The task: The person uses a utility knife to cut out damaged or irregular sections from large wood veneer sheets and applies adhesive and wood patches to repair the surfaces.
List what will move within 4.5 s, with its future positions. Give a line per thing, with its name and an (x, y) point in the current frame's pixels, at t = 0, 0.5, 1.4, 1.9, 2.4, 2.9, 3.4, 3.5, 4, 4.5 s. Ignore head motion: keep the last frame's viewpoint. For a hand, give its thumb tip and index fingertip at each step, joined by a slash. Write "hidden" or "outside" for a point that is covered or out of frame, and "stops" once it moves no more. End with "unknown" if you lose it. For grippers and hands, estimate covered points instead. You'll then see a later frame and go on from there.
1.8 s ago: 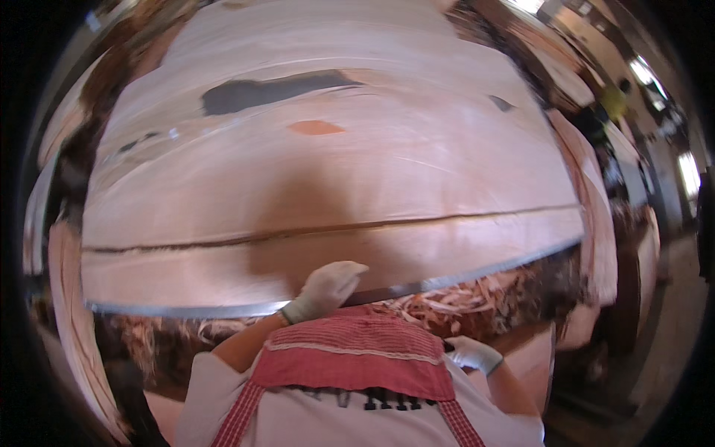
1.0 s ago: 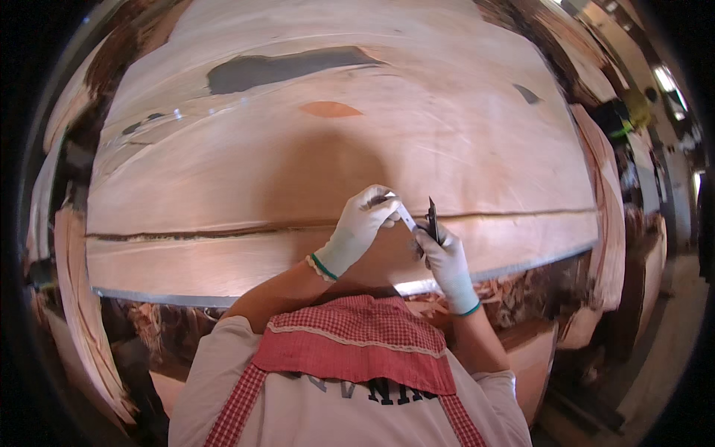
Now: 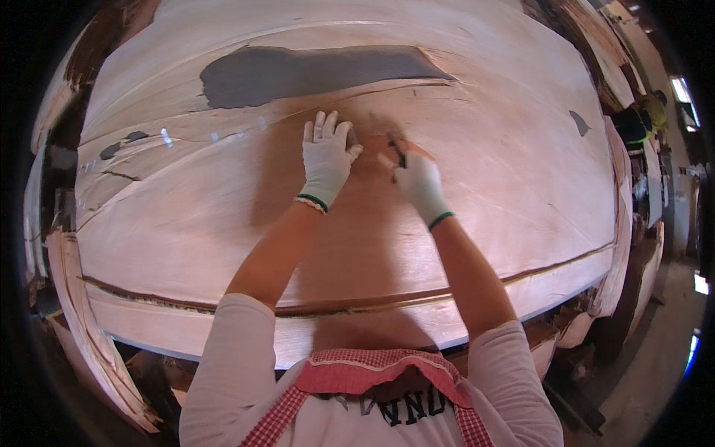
black utility knife: (399, 154) (486, 229) (471, 344) (463, 346) (458, 362) (442, 369) (449, 312) (448, 309) (458, 313) (437, 329)
long thin bamboo stick: (357, 305) (357, 305) (305, 343) (277, 284) (313, 254) (340, 263) (269, 227) (265, 234) (276, 263) (335, 221)
large pale veneer sheet with holes: (363, 140) (363, 140) (319, 154) (311, 164) (313, 151) (323, 153) (299, 153) (295, 159) (284, 150) (304, 150)
short white tape strip: (397, 181) (429, 184) stops
left hand: (356, 144)/(347, 124) (359, 153)/(364, 137) (297, 338)/(293, 333) (239, 286)/(237, 269) (238, 292)/(236, 269) (237, 314)/(233, 291) (220, 247)/(220, 223) (222, 249)/(222, 225) (237, 275)/(231, 249) (219, 267)/(219, 237)
right hand: (393, 166)/(402, 169) (477, 225)/(471, 238) (466, 335)/(460, 335) (463, 334)/(459, 340) (466, 348)/(462, 352) (456, 355)/(453, 357) (443, 301)/(434, 306) (445, 301)/(439, 308) (453, 301)/(449, 300) (427, 323)/(424, 326)

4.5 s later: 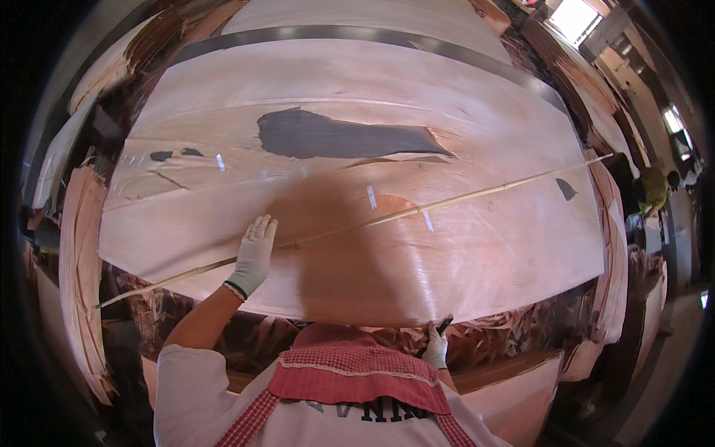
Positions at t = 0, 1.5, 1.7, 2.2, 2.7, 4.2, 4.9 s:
black utility knife: (441, 329) (450, 153) (465, 181) (457, 238) hidden (127, 274) (125, 190)
long thin bamboo stick: (363, 225) (317, 105) stops
large pale veneer sheet with holes: (346, 168) (393, 121) stops
small veneer offcut: hidden hidden (443, 147) (428, 132) (448, 130) (130, 353) hidden
left hand: (265, 246)/(271, 221) (435, 142)/(434, 140) (435, 143)/(433, 141) (448, 155)/(445, 152) (441, 132)/(442, 130) (127, 349)/(123, 343) (96, 329)/(99, 330)
right hand: (432, 322)/(430, 326) (450, 156)/(456, 164) (464, 185)/(471, 194) (457, 235)/(449, 243) (446, 216)/(440, 217) (122, 276)/(126, 280) (115, 184)/(119, 181)

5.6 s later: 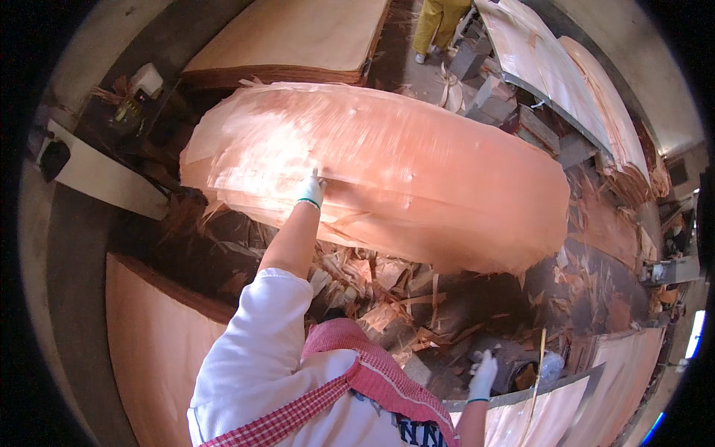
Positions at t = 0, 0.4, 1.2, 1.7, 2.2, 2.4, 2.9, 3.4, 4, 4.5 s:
black utility knife: hidden hidden (491, 236) outside outside hidden hidden outside outside outside
long reddish veneer patch sheet: (374, 151) (385, 143) (421, 195) (464, 409) outside outside outside outside outside outside
left hand: (317, 166)/(318, 168) (285, 163)/(292, 162) (180, 90)/(175, 68) (510, 186)/(520, 164) (549, 439)/(565, 439) outside outside outside outside outside
right hand: (489, 351)/(484, 352) (458, 291)/(450, 298) (487, 222)/(486, 225) outside outside unknown

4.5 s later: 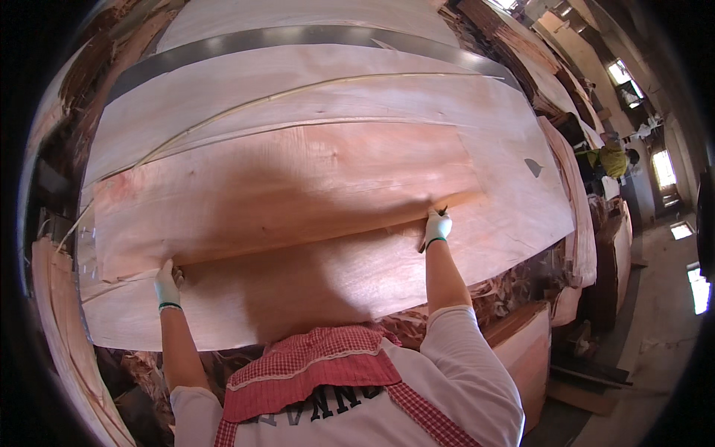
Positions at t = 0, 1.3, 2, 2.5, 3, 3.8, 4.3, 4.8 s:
black utility knife: (436, 221) (261, 202) (261, 206) (254, 176) (119, 230) (192, 246) (285, 235) (400, 210)
long reddish veneer patch sheet: (302, 188) (215, 198) (192, 205) (177, 213) (264, 210) stops
left hand: (168, 258)/(172, 262) (156, 209)/(157, 214) (174, 155)/(165, 145) (121, 237)/(114, 230) (111, 236)/(105, 228) (164, 227)/(155, 214) (238, 206)/(231, 188) (329, 194)/(327, 177)
right hand: (430, 206)/(434, 209) (252, 205)/(242, 187) (257, 208)/(246, 189) (246, 179)/(251, 172) (122, 235)/(128, 231) (198, 252)/(204, 249) (297, 235)/(301, 232) (412, 214)/(412, 212)

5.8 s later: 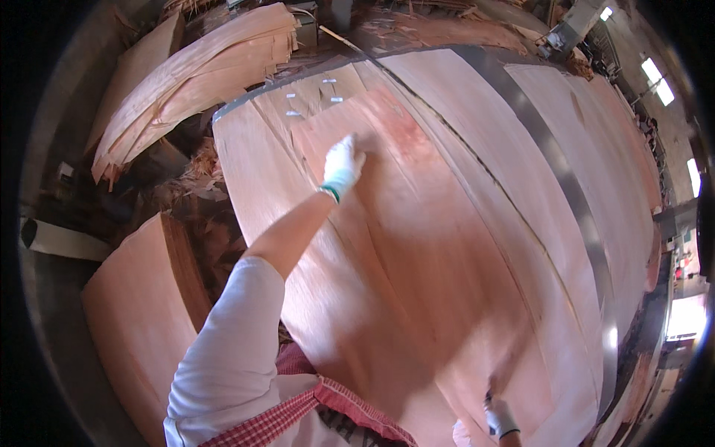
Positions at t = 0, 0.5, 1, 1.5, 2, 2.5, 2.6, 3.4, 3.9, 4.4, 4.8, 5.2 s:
black utility knife: (489, 400) (383, 129) (394, 136) (420, 142) (418, 131) (452, 190) (449, 186) (517, 306) (538, 404) (514, 435) outside (553, 411)
left hand: (362, 154)/(355, 135) (342, 124)/(337, 94) (344, 121)/(349, 113) (391, 123)/(398, 114) (387, 122)/(396, 110) (401, 127)/(411, 120) (434, 164)/(445, 152) (501, 285)/(511, 271) (530, 364)/(540, 353) (528, 415)/(539, 406) (511, 435)/(521, 427) (510, 440)/(521, 433)
right hand: (485, 399)/(487, 390) (383, 132)/(390, 136) (394, 138)/(399, 139) (417, 146)/(426, 152) (418, 137)/(425, 144) (453, 200)/(459, 202) (456, 198)/(457, 203) (520, 318)/(519, 320) (537, 407)/(537, 410) (511, 439)/(509, 442) outside (546, 409)/(551, 411)

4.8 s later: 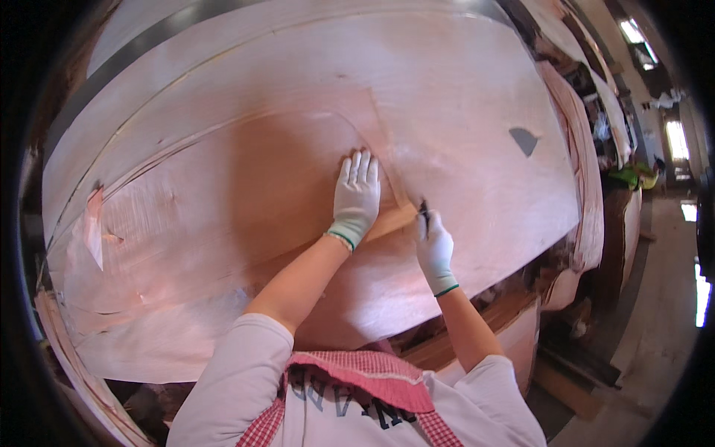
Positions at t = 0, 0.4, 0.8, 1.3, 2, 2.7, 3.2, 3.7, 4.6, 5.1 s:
black utility knife: (425, 212) (395, 88) (371, 105) (362, 277) (167, 387) (145, 245) (155, 246) stops
long reddish veneer patch sheet: (251, 207) (251, 207) (251, 207) (251, 207) (251, 207) (185, 179) (196, 183) stops
long narrow veneer trimming: (363, 112) (363, 112) (351, 108) (316, 245) (72, 278) (85, 335) (85, 321) (65, 357) (141, 382) hidden
left hand: (376, 180)/(372, 158) (385, 183)/(381, 161) (376, 184)/(371, 162) (317, 295)/(332, 275) unknown
right hand: (417, 213)/(423, 217) (376, 102)/(395, 91) (378, 118)/(387, 110) (345, 273)/(354, 263) (164, 391)/(156, 373) (148, 252)/(156, 245) (152, 254)/(161, 245) stops

